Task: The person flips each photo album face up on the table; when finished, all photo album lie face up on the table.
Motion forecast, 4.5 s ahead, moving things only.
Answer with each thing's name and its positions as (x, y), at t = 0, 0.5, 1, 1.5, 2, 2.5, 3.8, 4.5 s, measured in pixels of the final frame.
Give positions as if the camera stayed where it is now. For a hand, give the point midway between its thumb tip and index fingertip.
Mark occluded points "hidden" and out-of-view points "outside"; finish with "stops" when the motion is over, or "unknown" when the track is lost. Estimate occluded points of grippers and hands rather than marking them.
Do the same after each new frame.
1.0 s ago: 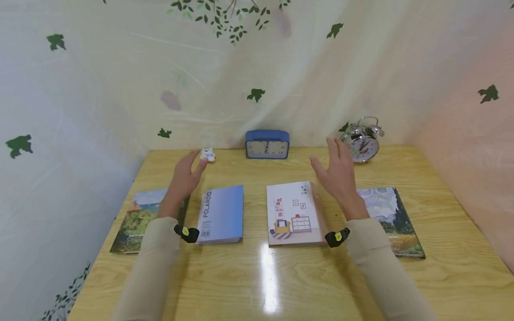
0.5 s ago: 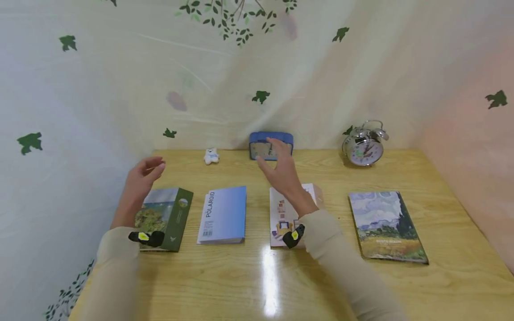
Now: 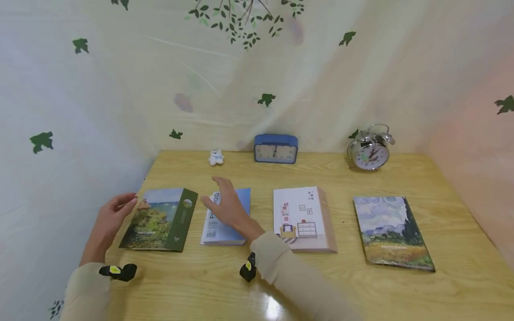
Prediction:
green photo album with seaside cottage painting: (159, 219) (159, 220) (161, 218) (160, 220) (163, 216) (170, 215) (160, 208) (152, 216)
left hand: (137, 196) (139, 210) (148, 211) (145, 213) (153, 212) (166, 210) (149, 195) (139, 202)
right hand: (208, 185) (174, 222) (175, 223) (174, 219) (170, 213) (185, 207) (170, 195) (162, 218)

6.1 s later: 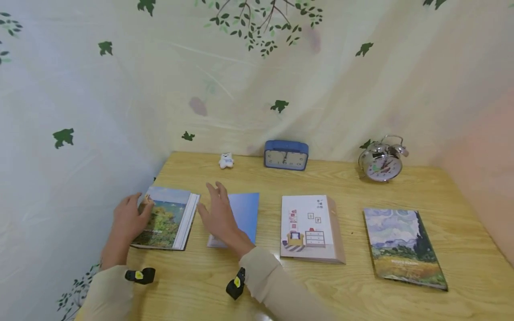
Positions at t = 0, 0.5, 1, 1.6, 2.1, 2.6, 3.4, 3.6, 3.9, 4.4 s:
blue Polaroid photo album: (234, 220) (234, 220) (235, 221) (241, 218) (253, 211) (246, 209) (224, 210) (219, 213) (220, 217) (222, 219)
left hand: (147, 197) (197, 200) (222, 211) (230, 211) (247, 205) (242, 191) (217, 193) (212, 195) (209, 200) (210, 205)
right hand: (204, 192) (253, 191) (254, 209) (259, 204) (264, 195) (254, 195) (233, 201) (230, 208) (231, 213) (232, 214)

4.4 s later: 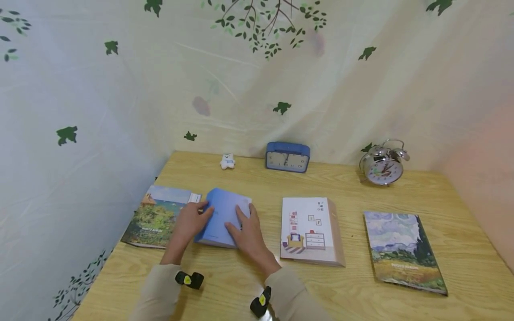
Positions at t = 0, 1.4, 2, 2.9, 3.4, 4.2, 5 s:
white and pink photo album with furniture drawing: (311, 230) (311, 230) (312, 228) (325, 220) (331, 218) (300, 217) (298, 224)
left hand: (211, 204) (259, 211) (291, 228) (322, 222) (324, 213) (299, 205) (281, 217)
right hand: (233, 214) (308, 211) (333, 227) (342, 215) (345, 212) (308, 216) (306, 225)

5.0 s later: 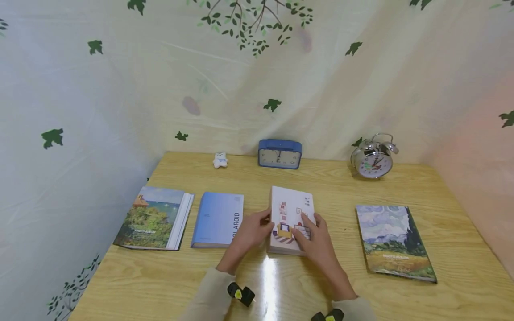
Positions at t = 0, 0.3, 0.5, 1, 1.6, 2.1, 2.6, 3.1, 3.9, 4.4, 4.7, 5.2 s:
green photo album with wheat field painting: (394, 243) (394, 243) (394, 243) (394, 243) (393, 240) (395, 241) (398, 238) (399, 232) (398, 227) (392, 225) (378, 225) (366, 228)
left hand: (274, 214) (268, 210) (273, 203) (330, 229) (368, 241) (373, 245) (379, 241) (391, 238) (395, 219) (385, 217) (379, 216) (367, 219)
right hand: (299, 221) (300, 221) (310, 221) (377, 227) (418, 243) (426, 242) unknown

